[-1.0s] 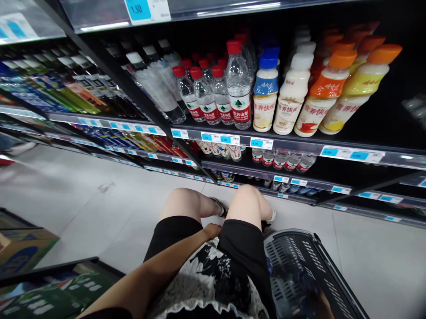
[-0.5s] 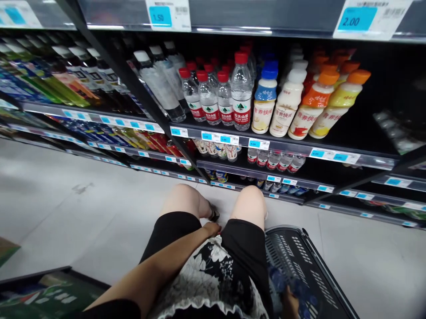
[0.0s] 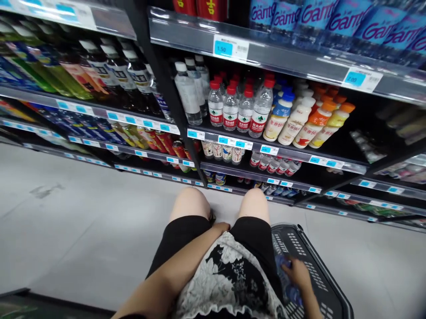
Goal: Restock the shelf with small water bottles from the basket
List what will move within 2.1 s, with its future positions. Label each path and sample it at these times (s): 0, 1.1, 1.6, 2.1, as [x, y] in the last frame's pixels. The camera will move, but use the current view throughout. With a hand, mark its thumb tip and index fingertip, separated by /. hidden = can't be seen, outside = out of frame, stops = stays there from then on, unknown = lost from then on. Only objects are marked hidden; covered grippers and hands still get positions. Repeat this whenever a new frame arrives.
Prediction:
small blue-label Ganten water bottle: [288, 276] [244, 217] stops
left hand: [234, 231]/[231, 230] [232, 207]/[245, 218] [232, 217]/[241, 222] [232, 222]/[241, 222]
right hand: [285, 262]/[284, 261] [254, 217]/[259, 209] [251, 208]/[256, 203] [254, 210]/[258, 204]

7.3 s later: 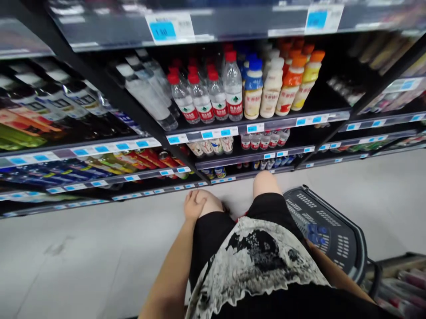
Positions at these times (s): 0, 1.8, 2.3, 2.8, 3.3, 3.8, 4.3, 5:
small blue-label Ganten water bottle: hidden hidden hidden hidden [308, 193] [246, 222] [238, 206] [238, 205]
left hand: [204, 198]/[198, 191] [193, 203]/[175, 211] [195, 201]/[177, 209] [191, 201]/[174, 210] [238, 212]/[240, 212] [227, 222]/[242, 221] [227, 217]/[237, 214] [239, 220]/[231, 202]

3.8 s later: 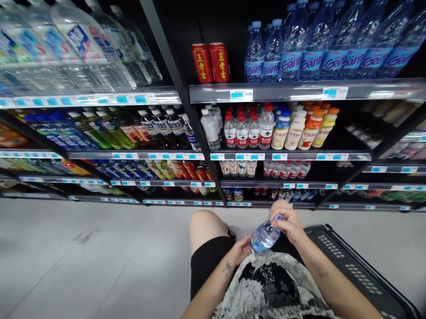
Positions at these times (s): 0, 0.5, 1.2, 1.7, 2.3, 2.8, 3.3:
small blue-label Ganten water bottle: [266, 235] [259, 219] [258, 220] [256, 220] [257, 222] [297, 165] [296, 35]
left hand: [247, 234]/[260, 238] [247, 229]/[255, 231] [258, 236]/[251, 218] [259, 241]/[259, 226] [259, 238]/[253, 222] [262, 246]/[260, 239] [261, 244]/[261, 240]
right hand: [272, 221]/[272, 220] [259, 198]/[260, 202] [260, 202]/[265, 205] [256, 204]/[259, 194] [255, 217]/[261, 212] [291, 165]/[302, 161] [286, 31]/[306, 12]

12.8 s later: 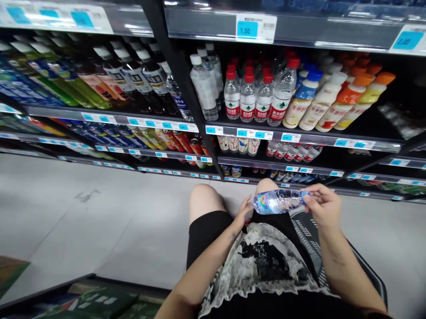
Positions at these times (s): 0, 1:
small blue-label Ganten water bottle: [280, 201] [252, 230]
left hand: [253, 206]/[252, 196] [251, 214]/[258, 238]
right hand: [303, 196]/[303, 195] [255, 231]/[251, 225]

